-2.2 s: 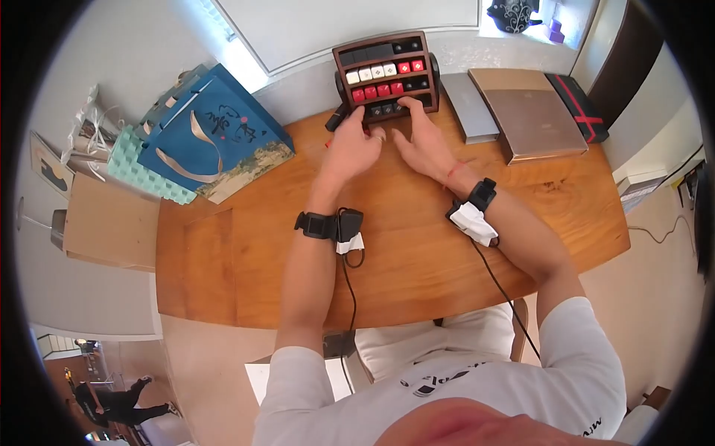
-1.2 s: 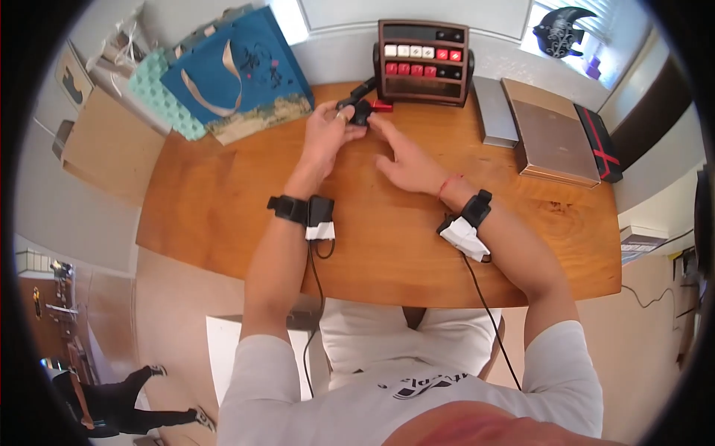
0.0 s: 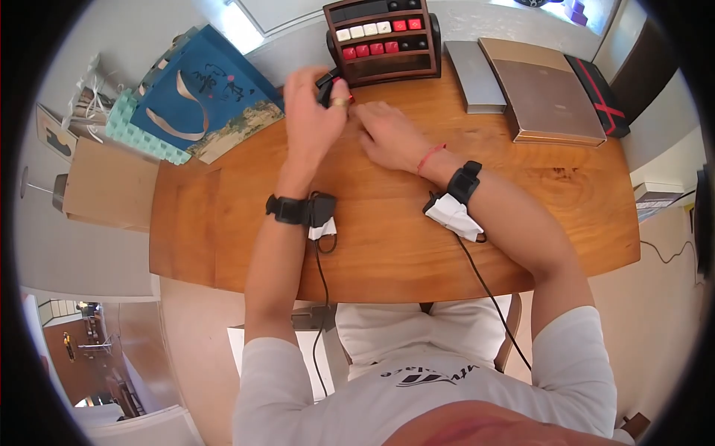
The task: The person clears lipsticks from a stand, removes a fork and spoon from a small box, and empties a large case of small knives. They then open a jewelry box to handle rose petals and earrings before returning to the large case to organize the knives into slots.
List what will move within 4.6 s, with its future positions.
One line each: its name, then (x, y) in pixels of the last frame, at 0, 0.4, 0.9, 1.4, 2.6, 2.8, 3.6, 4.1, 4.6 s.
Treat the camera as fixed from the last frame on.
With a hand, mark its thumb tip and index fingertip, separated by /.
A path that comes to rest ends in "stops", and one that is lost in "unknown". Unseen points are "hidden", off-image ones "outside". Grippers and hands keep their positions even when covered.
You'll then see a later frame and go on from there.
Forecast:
red lipstick with silver band: (362, 51) hidden hidden hidden hidden hidden (370, 46) (339, 66) (329, 81)
red lipstick with silver band: (377, 49) hidden hidden hidden hidden hidden (385, 47) (364, 74) (344, 87)
left hand: (335, 81)/(316, 66) (407, 67)/(390, 40) (398, 68)/(400, 39) (396, 62)/(398, 38) (381, 58)/(385, 39) (378, 58)/(385, 39) (362, 52)/(376, 34) (340, 75)/(349, 55) (328, 85)/(333, 73)
right hand: (364, 131)/(356, 116) (351, 136)/(343, 111) (353, 140)/(347, 116) (360, 140)/(357, 126) (360, 139)/(356, 119) (361, 139)/(355, 118) (363, 137)/(359, 126) (362, 138)/(358, 126) (339, 159)/(350, 151)

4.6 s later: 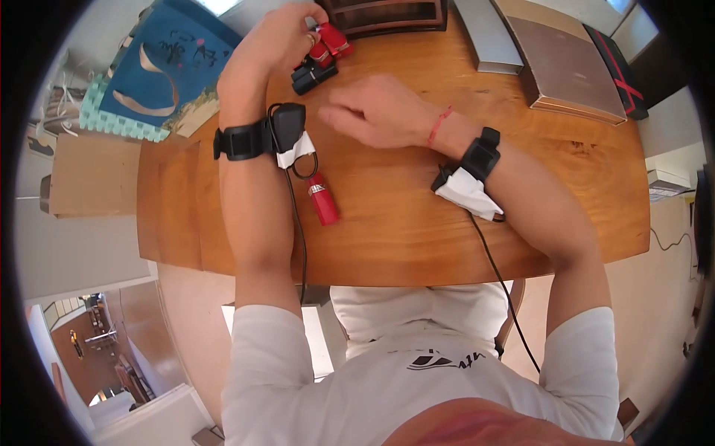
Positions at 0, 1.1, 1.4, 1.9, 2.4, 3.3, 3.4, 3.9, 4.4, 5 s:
red lipstick with silver band: (323, 201) (334, 77) (340, 78) stops
red lipstick with silver band: (315, 33) (295, 26) (308, 29) (338, 45) (332, 46) (333, 49) (334, 50) (348, 47) (339, 36) (292, 32)
left hand: (313, 37)/(320, 25) (286, 27)/(281, 24) (292, 23)/(293, 17) (316, 32)/(325, 31) (303, 23)/(310, 25) (308, 24)/(322, 24) (311, 26)/(322, 24) (334, 37)/(342, 35) (349, 47)/(349, 36) (299, 33)/(288, 29)
right hand: (327, 122)/(341, 111) (341, 103)/(341, 66) (332, 81)/(346, 36) (337, 67)/(349, 67) (343, 72)/(359, 76) (344, 73)/(355, 63) (345, 73)/(354, 61) (349, 66)/(353, 57) (346, 61)/(343, 47) (349, 68)/(357, 43)

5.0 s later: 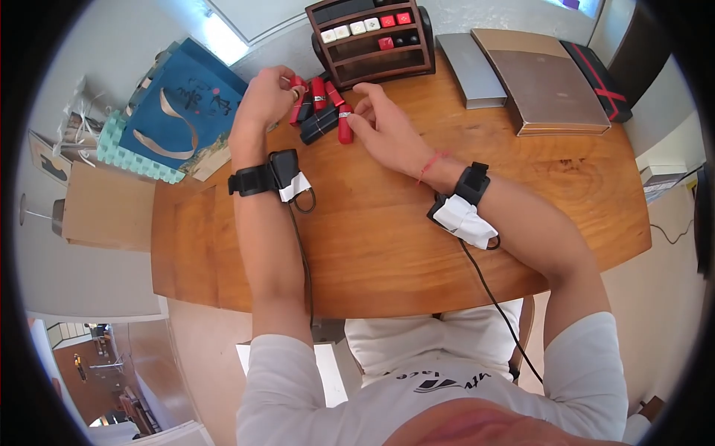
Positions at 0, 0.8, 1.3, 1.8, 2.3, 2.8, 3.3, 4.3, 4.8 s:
red lipstick: (385, 43) (391, 41) (394, 40) (362, 69) (326, 82) hidden hidden hidden hidden
pair of black lipsticks: (406, 40) (406, 40) (406, 40) (406, 40) (406, 40) (406, 40) (387, 45) (334, 64) (308, 91)
left hand: (304, 86)/(293, 82) (421, 62)/(415, 31) (395, 50)/(404, 38) (355, 63)/(350, 56) (328, 83)/(315, 87) (464, 115)/(457, 96) (426, 59)/(413, 29) (314, 62)/(301, 59) (296, 74)/(292, 92)
right hand: (350, 118)/(355, 93) (351, 125)/(352, 119) (354, 122)/(354, 119) (352, 123)/(354, 122) (353, 124)/(355, 123) (378, 184)/(391, 182) (386, 182)/(382, 170) (349, 127)/(350, 129) (351, 128)/(351, 130)

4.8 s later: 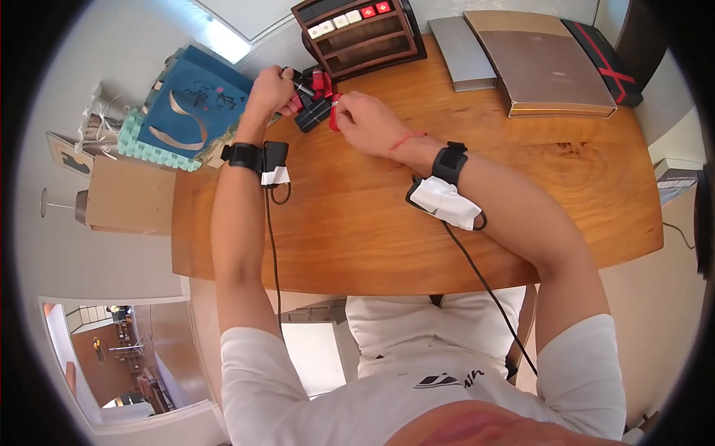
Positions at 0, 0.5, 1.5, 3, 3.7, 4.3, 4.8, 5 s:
white lipsticks: (321, 29) (321, 29) (321, 29) hidden hidden hidden (311, 92) (311, 92)
bunch of red and white lipsticks: (368, 12) (368, 12) (368, 12) (368, 12) (366, 13) (371, 9) (313, 44) (286, 68)
left hand: (292, 68)/(291, 85) (285, 50)/(274, 52) (324, 32)/(323, 24) (384, 28)/(359, 2) (387, 14)/(330, 6) (392, 9)/(330, 3) (327, 46)/(274, 61) (297, 71)/(260, 82)
right hand: (340, 115)/(342, 117) (339, 115)/(342, 117) (340, 116)/(341, 118) (339, 118)/(341, 117) (335, 122)/(339, 114) (359, 156)/(362, 143) (340, 116)/(340, 117) (338, 117)/(339, 119)

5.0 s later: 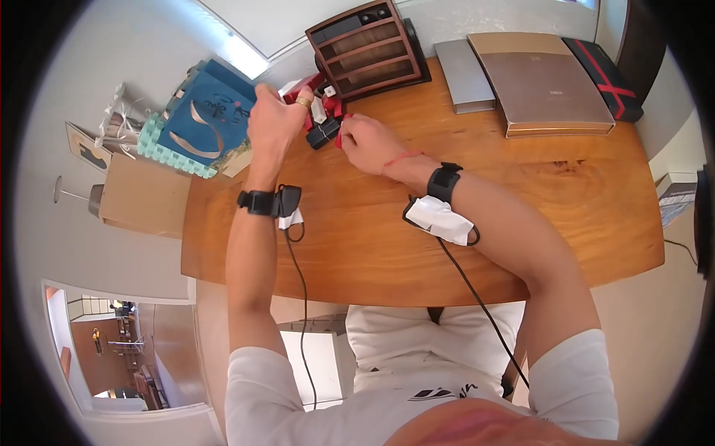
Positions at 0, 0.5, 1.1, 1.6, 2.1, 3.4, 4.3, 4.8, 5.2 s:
bunch of square black lipsticks: (336, 29) (336, 29) (345, 27) (350, 26) (352, 23) (301, 78) (291, 103) stops
pair of round black lipsticks: (374, 14) (374, 14) (374, 14) (374, 14) (374, 14) (374, 14) (378, 12) (380, 10) (309, 30)
left hand: (309, 91)/(275, 100) (317, 78)/(287, 80) (375, 52)/(355, 17) (368, 27)/(350, 13) (369, 24)/(353, 15) (308, 76)/(294, 72) (401, 25)/(370, 20) (381, 23)/(378, 17) (286, 26)/(292, 26)
right hand: (345, 136)/(347, 138) (346, 136)/(348, 138) (347, 137)/(349, 139) (346, 138)/(348, 138) (347, 136)/(348, 138) (346, 137)/(347, 138) (353, 147)/(353, 143) (357, 147)/(354, 142) (342, 139)/(343, 139)

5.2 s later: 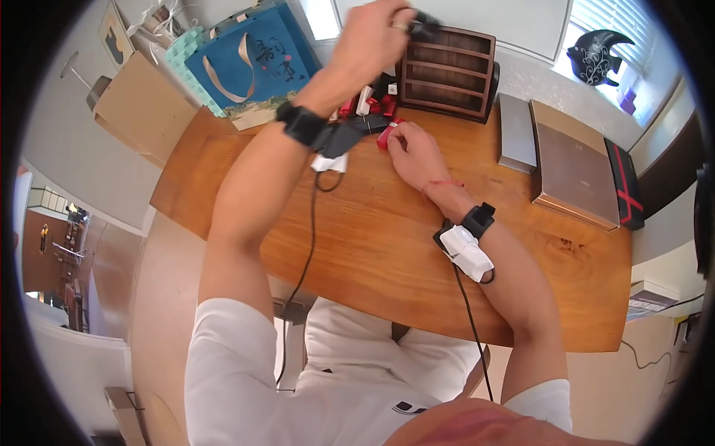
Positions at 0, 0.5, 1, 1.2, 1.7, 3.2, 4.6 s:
pair of round black lipsticks: (422, 27) (367, 76) hidden hidden hidden hidden hidden
small gray box: (516, 133) (516, 133) (516, 133) (516, 133) (516, 125) (420, 196) (436, 169)
left hand: (410, 11)/(409, 13) (374, 67)/(370, 55) (381, 133)/(383, 126) (377, 142)/(381, 134) (385, 159)/(391, 148) (391, 201)/(407, 149) (400, 166)/(406, 137)
right hand: (392, 139)/(391, 140) (395, 135)/(394, 138) (396, 139)/(396, 140) (401, 133)/(404, 132) (487, 156)/(500, 143) (454, 237)/(438, 197) (467, 190)/(470, 167)

